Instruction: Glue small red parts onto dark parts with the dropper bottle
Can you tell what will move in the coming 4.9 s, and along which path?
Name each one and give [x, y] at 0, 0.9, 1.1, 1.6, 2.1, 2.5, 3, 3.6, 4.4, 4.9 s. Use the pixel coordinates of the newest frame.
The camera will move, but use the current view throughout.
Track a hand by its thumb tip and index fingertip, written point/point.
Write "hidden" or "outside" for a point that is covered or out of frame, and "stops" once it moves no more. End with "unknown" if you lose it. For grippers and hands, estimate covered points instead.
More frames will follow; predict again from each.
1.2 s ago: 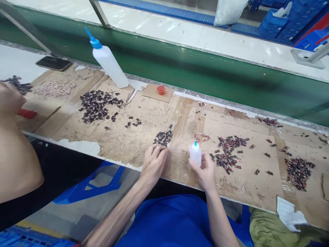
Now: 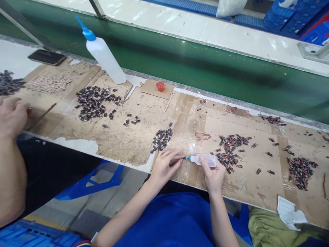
small dropper bottle with blue tip: [205, 160] [207, 160] [209, 157] [184, 151] [184, 151] [184, 151] [184, 151] [184, 151] [184, 151] [194, 153]
small dark part: [184, 158] [184, 158] [180, 158] [172, 162] [180, 171] [191, 169] [192, 168] [192, 165] hidden hidden
tiny red part: hidden hidden hidden hidden [207, 139] [203, 165] [195, 167] [194, 164] hidden hidden
left hand: [180, 159]/[183, 152] [180, 158]/[183, 152] [177, 158]/[181, 153] [169, 162]/[174, 163] [178, 171]/[182, 170] [187, 170]/[192, 169] [188, 169]/[193, 168] [189, 166]/[194, 166] [163, 156]/[166, 155] [163, 154]/[169, 156]
right hand: [200, 157]/[198, 158] [204, 157]/[203, 158] [203, 157]/[207, 154] [199, 151]/[204, 136] [212, 139]/[207, 142] [204, 167]/[201, 162] [197, 170]/[192, 168] [195, 169]/[189, 165] [201, 158]/[207, 147] [186, 158]/[191, 154]

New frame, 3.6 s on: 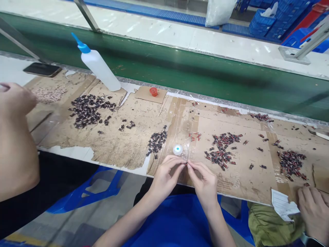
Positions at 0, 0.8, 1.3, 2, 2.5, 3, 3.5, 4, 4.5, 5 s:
small dropper bottle with blue tip: [178, 150] [178, 150] [188, 152] [202, 160] [199, 162] [200, 161] [205, 157] [180, 149] stops
small dark part: hidden hidden [161, 156] [179, 159] [179, 159] [179, 159] [180, 160] [178, 164] [176, 166] [181, 166]
tiny red part: hidden hidden hidden hidden hidden hidden hidden hidden [196, 138] [183, 164]
left hand: [183, 164]/[188, 164] [158, 157]/[161, 156] [158, 155]/[164, 156] [176, 159]/[177, 158] [176, 159]/[177, 159] [176, 158]/[177, 159] [175, 158]/[179, 158] [172, 163]/[179, 164] [173, 164]/[177, 166] [178, 167]/[183, 166]
right hand: [189, 167]/[183, 163] [194, 156]/[200, 146] [180, 157]/[185, 154] [197, 157]/[196, 161] [193, 159]/[193, 160] [194, 158]/[194, 160] [198, 155]/[200, 154] [184, 157]/[193, 137] [196, 137]/[197, 141] [183, 165]/[183, 167]

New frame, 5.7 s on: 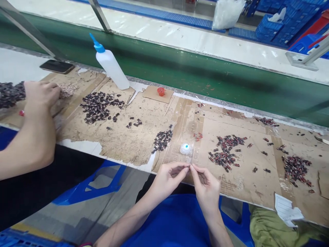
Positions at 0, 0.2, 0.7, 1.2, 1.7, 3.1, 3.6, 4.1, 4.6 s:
small dropper bottle with blue tip: [186, 148] [186, 148] [186, 148] [196, 153] [217, 160] [200, 158] [200, 157] [199, 152] [184, 151]
left hand: [190, 169]/[192, 168] [192, 169]/[194, 170] [163, 151]/[164, 150] [165, 145]/[166, 144] [161, 146]/[167, 145] [179, 160]/[181, 159] [179, 159]/[181, 159] [180, 159]/[181, 159] [176, 158]/[179, 159]
right hand: [191, 170]/[189, 169] [192, 169]/[190, 168] [203, 156]/[208, 149] [188, 154]/[192, 150] [212, 159]/[214, 157] [194, 154]/[193, 159] [194, 154]/[193, 159] [193, 151]/[198, 149] [202, 136]/[198, 137]

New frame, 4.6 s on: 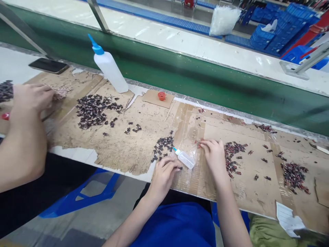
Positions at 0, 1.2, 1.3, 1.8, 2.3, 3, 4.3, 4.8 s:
small dark part: [180, 168] [194, 173] [197, 174] [200, 175] [199, 175] [202, 176] hidden hidden
tiny red part: [198, 143] hidden hidden [202, 173] [201, 174] [203, 175] hidden hidden
left hand: [177, 166]/[181, 168] [192, 175]/[196, 173] [194, 176]/[198, 174] [198, 177]/[202, 174] [197, 177]/[203, 175] [199, 180]/[205, 178] [189, 173]/[195, 170] [165, 154]/[169, 156]
right hand: [203, 143]/[199, 144] [207, 172]/[206, 172] [205, 174]/[205, 175] [204, 173]/[204, 172] [200, 176]/[202, 175] [202, 179]/[205, 178] [221, 177]/[224, 174] [180, 163]/[183, 154]

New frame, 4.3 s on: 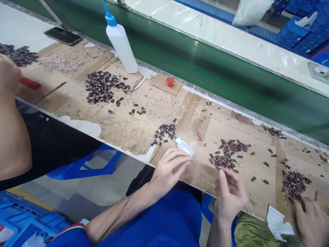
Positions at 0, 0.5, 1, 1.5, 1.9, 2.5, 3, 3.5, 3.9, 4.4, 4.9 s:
small dropper bottle with blue tip: [185, 147] [184, 148] [209, 164] [204, 161] [201, 159] [201, 159] [209, 157] [186, 154] stops
small dark part: hidden hidden [181, 155] [181, 154] [182, 154] [182, 154] [181, 154] [180, 155] [178, 155] [188, 160] [190, 163]
left hand: [187, 161]/[193, 159] [166, 141]/[170, 143] [179, 156]/[183, 153] [178, 154]/[182, 152] [178, 154]/[182, 152] [178, 154]/[181, 152] [178, 154]/[181, 151] [178, 154]/[180, 156] [175, 155]/[180, 155] [185, 161]/[190, 160] [188, 166]/[193, 165]
right hand: [218, 171]/[222, 169] [180, 151]/[183, 143] [204, 163]/[203, 158] [199, 158]/[198, 159] [196, 157]/[195, 157] [197, 157]/[195, 157] [204, 156]/[205, 154] [204, 143]/[206, 145] [211, 144]/[208, 148] [194, 164]/[192, 161] [193, 166]/[189, 163]

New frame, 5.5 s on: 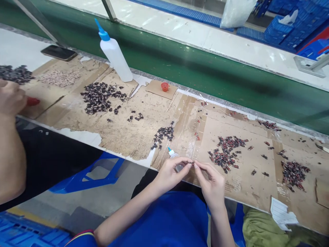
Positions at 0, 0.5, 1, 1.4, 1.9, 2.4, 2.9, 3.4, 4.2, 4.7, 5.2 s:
small dropper bottle with blue tip: [175, 158] [175, 158] [178, 158] [210, 160] [210, 159] [201, 155] [201, 155] [201, 156] [184, 153] stops
small dark part: hidden hidden hidden [169, 151] [180, 158] [180, 157] [180, 157] [180, 157] [180, 158] [182, 156] [188, 162]
tiny red part: [194, 162] [201, 162] hidden hidden hidden hidden hidden hidden hidden hidden hidden
tiny red part: hidden hidden hidden hidden hidden hidden hidden hidden [197, 137] [201, 145] [191, 160]
left hand: [191, 165]/[194, 164] [195, 164]/[199, 160] [160, 147]/[161, 146] [168, 150]/[169, 151] [178, 158]/[179, 158] [177, 156]/[179, 158] [177, 156]/[179, 158] [177, 156]/[179, 158] [176, 158]/[182, 158] [179, 159]/[184, 157] [186, 164]/[190, 162]
right hand: [195, 167]/[191, 164] [205, 164]/[203, 161] [175, 160]/[179, 152] [202, 161]/[207, 154] [205, 159]/[207, 156] [198, 153]/[197, 156] [198, 153]/[197, 155] [199, 154]/[198, 156] [199, 138]/[196, 139] [199, 147]/[199, 147] [191, 162]/[191, 161]

